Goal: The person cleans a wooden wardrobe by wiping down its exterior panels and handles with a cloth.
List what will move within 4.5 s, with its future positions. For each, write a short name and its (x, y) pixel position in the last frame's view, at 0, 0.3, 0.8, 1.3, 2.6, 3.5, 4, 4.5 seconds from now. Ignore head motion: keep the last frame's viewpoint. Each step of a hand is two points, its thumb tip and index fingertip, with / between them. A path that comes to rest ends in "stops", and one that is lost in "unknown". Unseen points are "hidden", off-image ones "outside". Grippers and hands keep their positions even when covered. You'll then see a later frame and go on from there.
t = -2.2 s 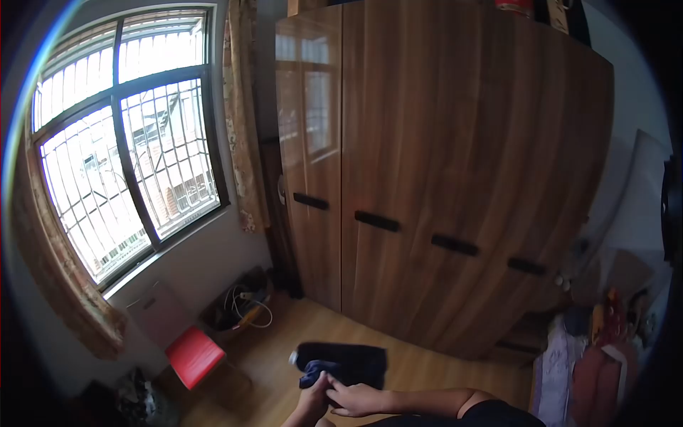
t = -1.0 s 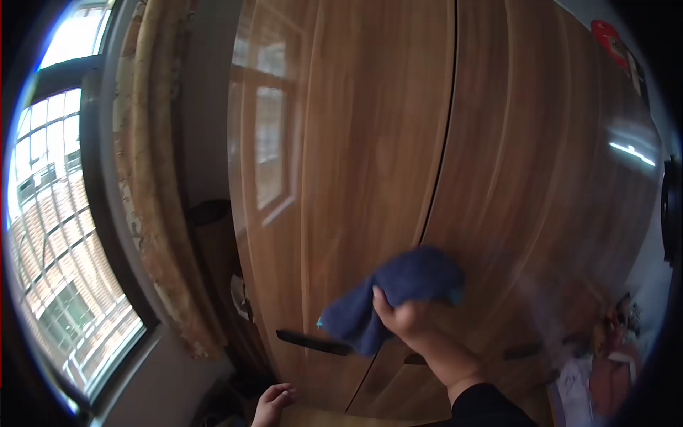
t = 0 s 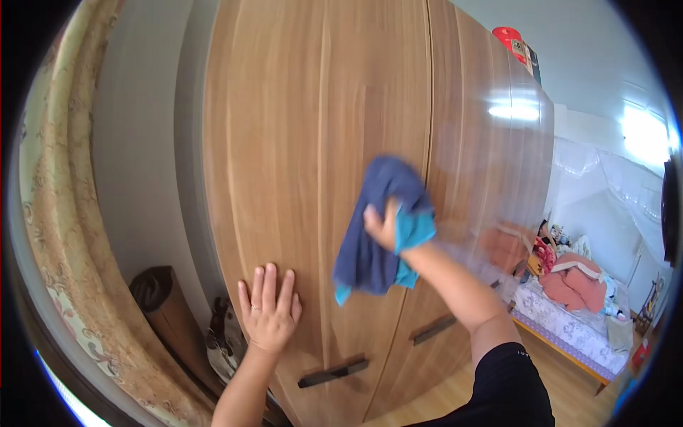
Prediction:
navy and turquoise cleaning cloth: (382, 226) (428, 62) (254, 24) (430, 26) (470, 177) (421, 271) (395, 9) (277, 62)
left hand: (290, 296)/(288, 274) (293, 298)/(289, 276) (292, 298)/(286, 278) (289, 300)/(284, 280) (289, 293)/(286, 270) (288, 300)/(284, 278) (288, 301)/(287, 279) (278, 310)/(278, 290)
right hand: (369, 209)/(380, 180) (411, 20)/(428, 21) outside outside (465, 153)/(467, 141) (413, 283)/(408, 282) outside (221, 5)/outside

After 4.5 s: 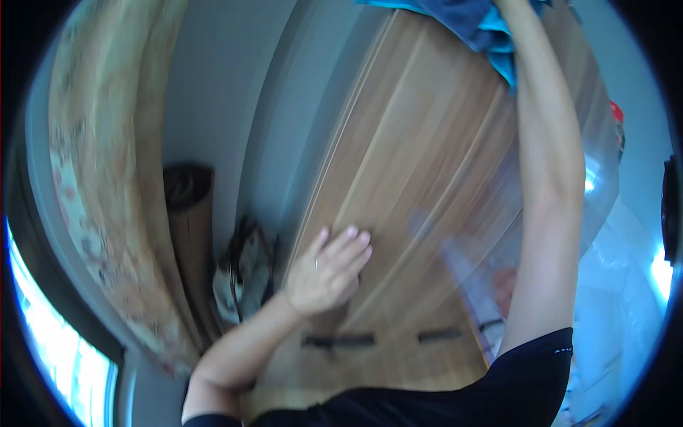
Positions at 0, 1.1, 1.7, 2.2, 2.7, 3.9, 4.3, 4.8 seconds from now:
navy and turquoise cleaning cloth: (470, 23) (482, 249) (406, 328) (423, 284) (435, 271) (375, 345) (382, 374) (373, 391)
left hand: (350, 269)/(369, 250) (162, 404)/(151, 388) (280, 376)/(281, 360) (282, 383)/(282, 368) (251, 405)/(246, 391) (257, 408)/(259, 398) (325, 393)/(325, 379) (380, 395)/(365, 373)
right hand: outside (494, 223)/(500, 217) (394, 318)/(398, 316) (411, 288)/(413, 287) (400, 272)/(410, 273) (379, 344)/(380, 329) (417, 360)/(401, 348) (374, 396)/(367, 373)

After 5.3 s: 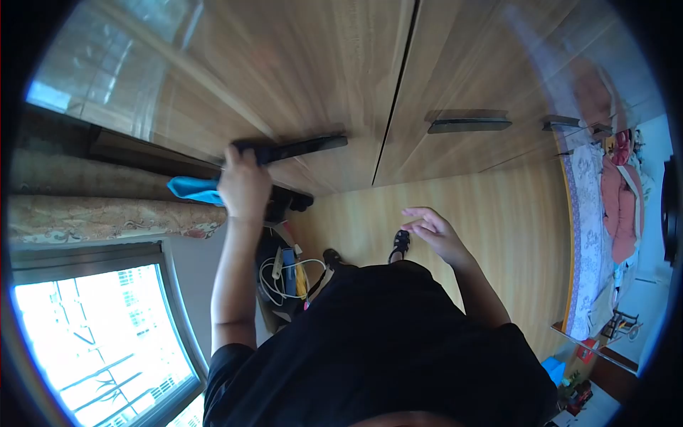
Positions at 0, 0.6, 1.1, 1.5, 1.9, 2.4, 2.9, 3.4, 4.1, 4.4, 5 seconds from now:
navy and turquoise cleaning cloth: (229, 176) (292, 171) (401, 156) (301, 163) (241, 214) (275, 174) (285, 161) (275, 163) (507, 189) (518, 128) (505, 141)
left hand: (258, 166)/(249, 160) (267, 155)/(252, 150) (388, 155)/(391, 137) (287, 163)/(299, 145) (268, 211)/(259, 193) (230, 270)/(215, 255) (200, 281)/(191, 269) (206, 282)/(201, 272) (230, 82)/(213, 60) (247, 49)/(225, 14) (238, 51)/(221, 22)
right hand: (415, 229)/(408, 213) (446, 219)/(439, 208) (465, 230)/(461, 219) (460, 231)/(454, 220) (395, 232)/(388, 211) (286, 182)/(255, 167) (283, 173)/(269, 171) (252, 190)/(254, 186) (506, 182)/(512, 173) (515, 129)/(521, 117) (516, 126)/(528, 113)

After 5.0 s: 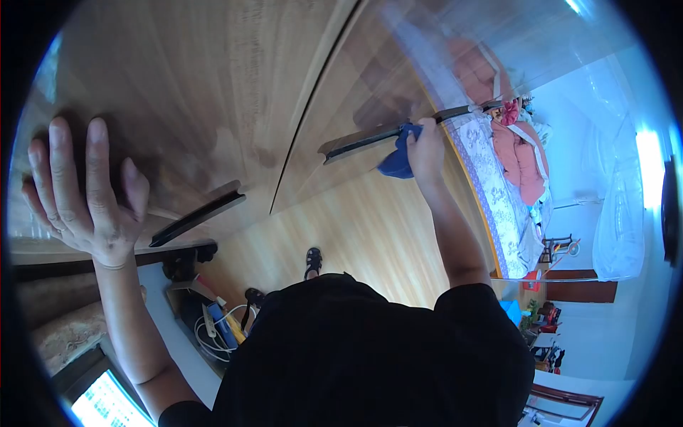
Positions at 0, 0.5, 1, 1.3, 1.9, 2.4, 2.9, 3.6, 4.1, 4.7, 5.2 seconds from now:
navy and turquoise cleaning cloth: (402, 153) (390, 154) (396, 150) (366, 153) (339, 177) (289, 252) (302, 279) (337, 279) (349, 234) (331, 160) (295, 161)
left hand: (121, 153)/(94, 116) (117, 154)/(97, 119) (113, 155)/(94, 116) (116, 155)/(94, 118) (114, 154)/(96, 116) (157, 221)/(144, 197) (296, 293)/(279, 249) (320, 302)/(331, 292) (305, 283)/(317, 272) unknown
right hand: (411, 135)/(422, 121) (399, 140)/(403, 127) (410, 138)/(407, 125) (349, 160)/(345, 152) (331, 166)/(325, 155) (307, 241)/(302, 222) (317, 262)/(313, 247) (343, 267)/(343, 249) (368, 220)/(363, 216) (288, 159)/(332, 132) (278, 160)/(290, 147)

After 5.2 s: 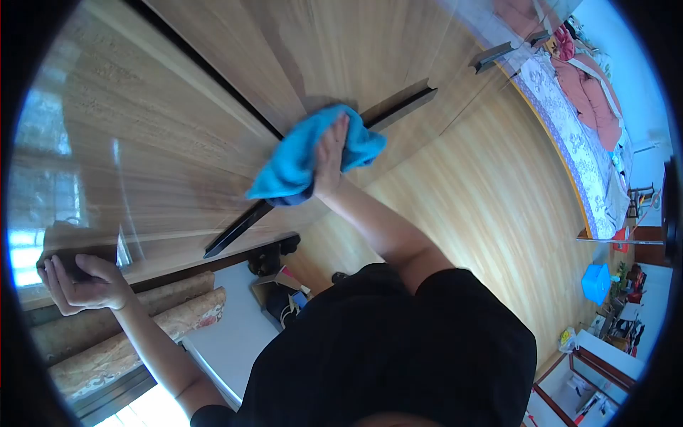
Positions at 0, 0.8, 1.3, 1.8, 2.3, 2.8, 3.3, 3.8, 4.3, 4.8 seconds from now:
navy and turquoise cleaning cloth: (313, 155) outside hidden (310, 105) outside hidden hidden (451, 83) (433, 106) (353, 159)

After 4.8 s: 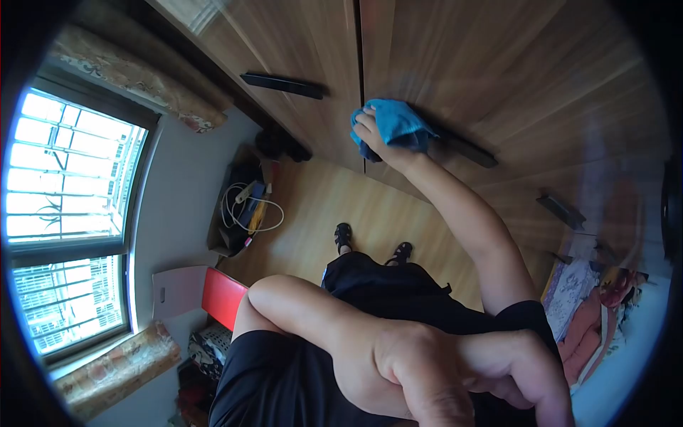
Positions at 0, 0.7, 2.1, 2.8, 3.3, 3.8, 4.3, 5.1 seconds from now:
navy and turquoise cleaning cloth: (391, 127) (499, 196) (421, 153) (452, 160) (457, 173) (597, 254) (575, 262) (610, 265)
left hand: (467, 423)/outside (495, 367)/(505, 359) (171, 227)/(136, 219) (215, 197)/(228, 210) (249, 205)/(269, 222) (292, 180)/(295, 195) (516, 177)/(514, 160) (593, 112)/(572, 88)
right hand: (362, 129)/(366, 128) (498, 195)/(499, 185) (430, 156)/(450, 148) (456, 149)/(469, 151) (496, 175)/(497, 172) (609, 266)/(619, 268) (593, 273)/(595, 268) (613, 266)/(621, 264)

